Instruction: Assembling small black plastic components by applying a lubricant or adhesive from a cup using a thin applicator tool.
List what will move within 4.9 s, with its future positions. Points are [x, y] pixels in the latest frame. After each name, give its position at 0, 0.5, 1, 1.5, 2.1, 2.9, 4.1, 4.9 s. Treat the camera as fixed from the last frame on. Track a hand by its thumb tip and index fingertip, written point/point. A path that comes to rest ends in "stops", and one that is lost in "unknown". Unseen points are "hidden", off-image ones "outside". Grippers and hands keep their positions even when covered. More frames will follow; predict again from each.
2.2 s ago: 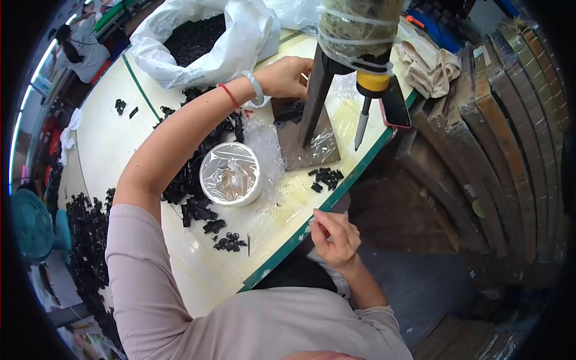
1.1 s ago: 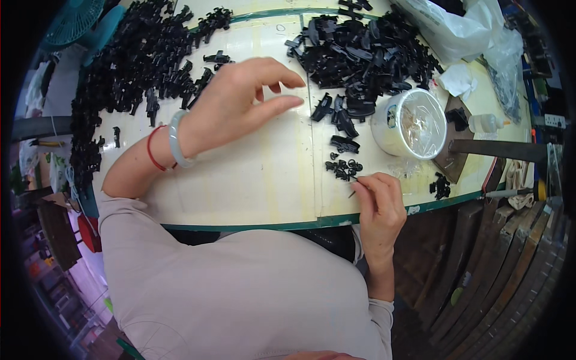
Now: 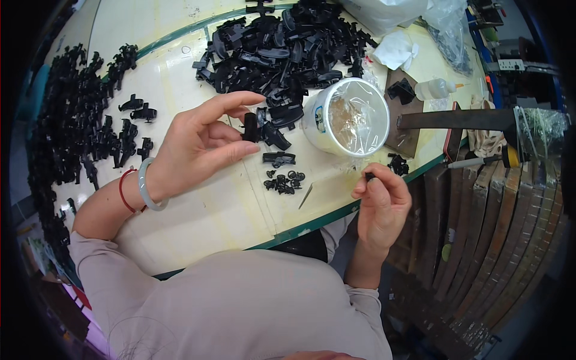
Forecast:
long black plastic clip: [251, 127] [262, 141] [271, 158] [273, 167] [277, 163] [274, 163] [278, 172] [280, 167]
small black plastic wheel piece: [370, 177] [363, 117] [368, 119] [381, 118] [368, 119] [327, 164] [296, 167] [294, 169]
left hand: [248, 145]/[257, 104] [258, 148]/[280, 117] [263, 162]/[278, 151] [264, 173]/[285, 161] [267, 167]/[285, 159] [269, 162]/[287, 158] [266, 170]/[281, 152] [268, 175]/[281, 159]
right hand: [370, 183]/[373, 168] [374, 125]/[369, 109] [378, 128]/[375, 111] [385, 126]/[388, 112] [377, 129]/[375, 114] [326, 172]/[332, 157] [300, 177]/[301, 162] [298, 178]/[299, 164]

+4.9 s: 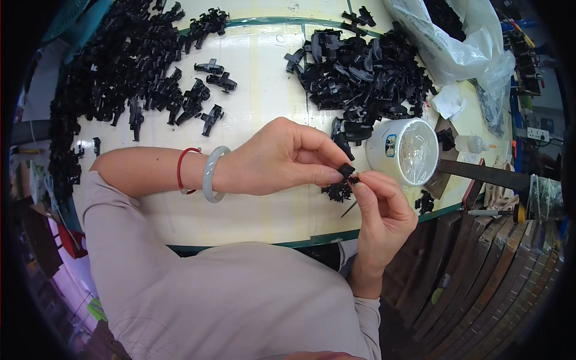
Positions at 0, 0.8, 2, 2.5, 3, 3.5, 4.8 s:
long black plastic clip: [343, 175] [346, 184] [345, 193] [343, 190] [327, 164] [219, 140] [183, 129]
small black plastic wheel piece: [354, 180] [357, 182] [359, 188] [353, 186] [339, 161] [224, 134] [190, 127]
left hand: [331, 179]/[344, 167] [335, 186]/[345, 179] [336, 189]/[347, 183] [333, 189]/[345, 182] [322, 164]/[331, 157] [209, 138]/[214, 128] [169, 60]/[174, 30]
right hand: [354, 189]/[360, 176] [357, 189]/[362, 178] [355, 194]/[362, 184] [352, 193]/[358, 188] [363, 193]/[379, 177] [346, 200]/[351, 195] [364, 211]/[363, 204]

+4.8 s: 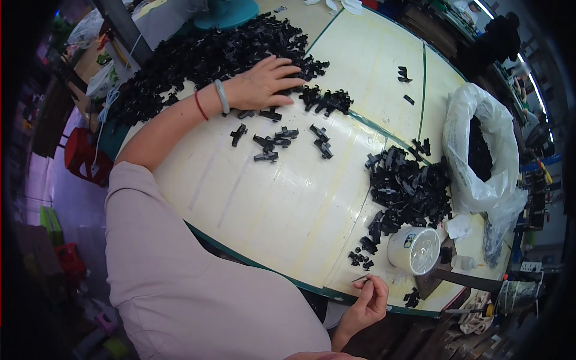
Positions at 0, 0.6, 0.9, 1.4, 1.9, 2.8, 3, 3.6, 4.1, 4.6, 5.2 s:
long black plastic clip: hidden hidden hidden hidden hidden hidden hidden hidden hidden [343, 180] [356, 190]
small black plastic wheel piece: [368, 278] [367, 270] [368, 275] [376, 275] [377, 279] [371, 284] [374, 284] [376, 284] [378, 277] [377, 278] [418, 269]
left hand: [288, 101]/[303, 82] [316, 167]/[346, 157] [305, 113]/[326, 105] [362, 215]/[379, 206] [365, 229]/[377, 217] [398, 219]/[411, 218] [384, 214]/[400, 209] [398, 116]/[390, 97] [384, 154]/[383, 130] [341, 176]/[346, 165] [351, 189]/[366, 181]
right hand: [368, 284]/[370, 277] [369, 275]/[371, 262] [371, 281]/[372, 270] [379, 280]/[381, 270] [376, 285]/[381, 274] [368, 290]/[375, 280] [373, 289]/[379, 279] [376, 289]/[380, 282] [376, 283]/[383, 274] [376, 282]/[382, 275] [418, 274]/[427, 269]

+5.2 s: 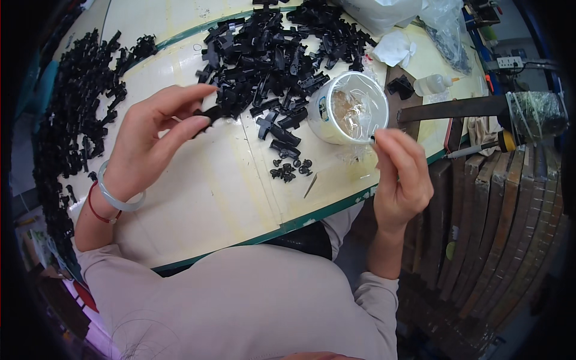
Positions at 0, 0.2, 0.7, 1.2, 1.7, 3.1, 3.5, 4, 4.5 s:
long black plastic clip: [207, 118] [259, 151] [290, 160] [311, 159] [311, 166] [163, 124] [145, 115] [129, 98] [129, 97]
small black plastic wheel piece: [373, 138] [363, 114] [371, 116] [354, 153] [327, 158] [172, 115] [156, 110] [136, 93] hidden
left hand: [199, 123]/[211, 96] [256, 151]/[267, 144] [286, 163]/[292, 156] [305, 157]/[312, 152] [306, 164]/[315, 159] [158, 124]/[162, 120] [159, 116]/[152, 104] [142, 98]/[134, 88] [206, 99]/[203, 73]
right hand: [377, 143]/[384, 132] [373, 124]/[371, 106] [377, 122]/[375, 107] [352, 160]/[358, 146] [327, 164]/[333, 150] [343, 181]/[349, 173] [359, 179]/[358, 167] [346, 175]/[347, 167] [356, 184]/[357, 172]

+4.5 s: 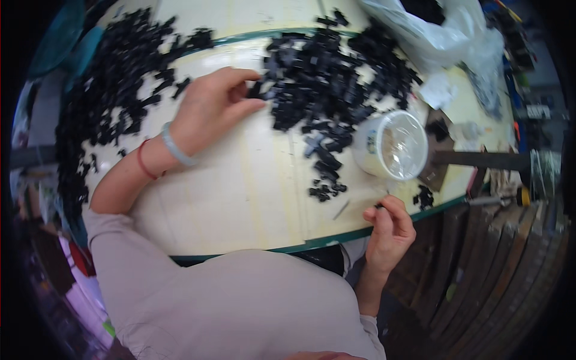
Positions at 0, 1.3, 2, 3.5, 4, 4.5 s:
long black plastic clip: [256, 90] [317, 195] [340, 197] hidden hidden [191, 102]
small black plastic wheel piece: [379, 206] [405, 150] [355, 192] hidden hidden [198, 95]
long black plastic clip: hidden [257, 82] [257, 82] [257, 82] [264, 83] [303, 173]
small black plastic wheel piece: hidden hidden hidden [372, 208] [390, 202] [411, 189]
left hand: [255, 106]/[256, 80] [307, 196]/[325, 179] [332, 191]/[343, 185] [225, 79]/[225, 68] [249, 86]/[244, 80] [292, 176]/[301, 166]
right hand: [381, 213]/[384, 203] [405, 165]/[408, 150] [353, 198]/[361, 191] [367, 215]/[378, 210] [387, 210]/[393, 199] [404, 198]/[417, 189]

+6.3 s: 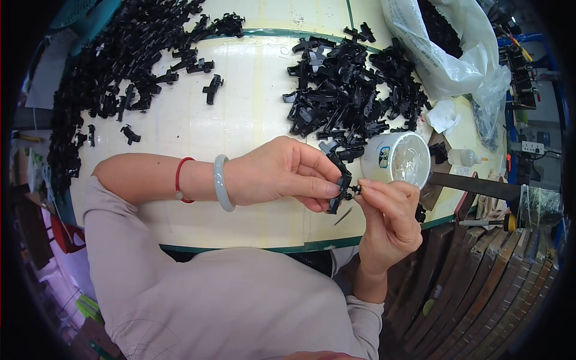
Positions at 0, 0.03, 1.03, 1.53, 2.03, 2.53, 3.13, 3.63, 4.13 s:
long black plastic clip: [339, 193] [339, 192] [255, 125] [272, 157] [212, 84] [213, 76] [214, 65] stops
small black plastic wheel piece: [356, 190] [355, 190] [262, 117] [282, 154] [222, 79] hidden hidden hidden [223, 80]
long black plastic clip: hidden hidden hidden hidden hidden hidden [307, 77] [318, 102] [332, 174]
small black plastic wheel piece: hidden hidden hidden [364, 217] [361, 211] [410, 197] [402, 169] [424, 174] [420, 169]
left hand: [332, 189]/[339, 187] [332, 189]/[340, 187] [247, 120]/[250, 115] [261, 161]/[265, 149] [203, 81]/[203, 71] [292, 67]/[294, 49] [299, 80]/[308, 61] [310, 99]/[328, 78] [318, 154]/[332, 157]
right hand: [354, 197]/[364, 188] [354, 197]/[363, 187] [333, 212]/[339, 202] [363, 221]/[367, 212] [361, 218]/[361, 205] [405, 203]/[418, 196] [411, 181]/[413, 164] [420, 181]/[428, 170] [420, 176]/[427, 168]

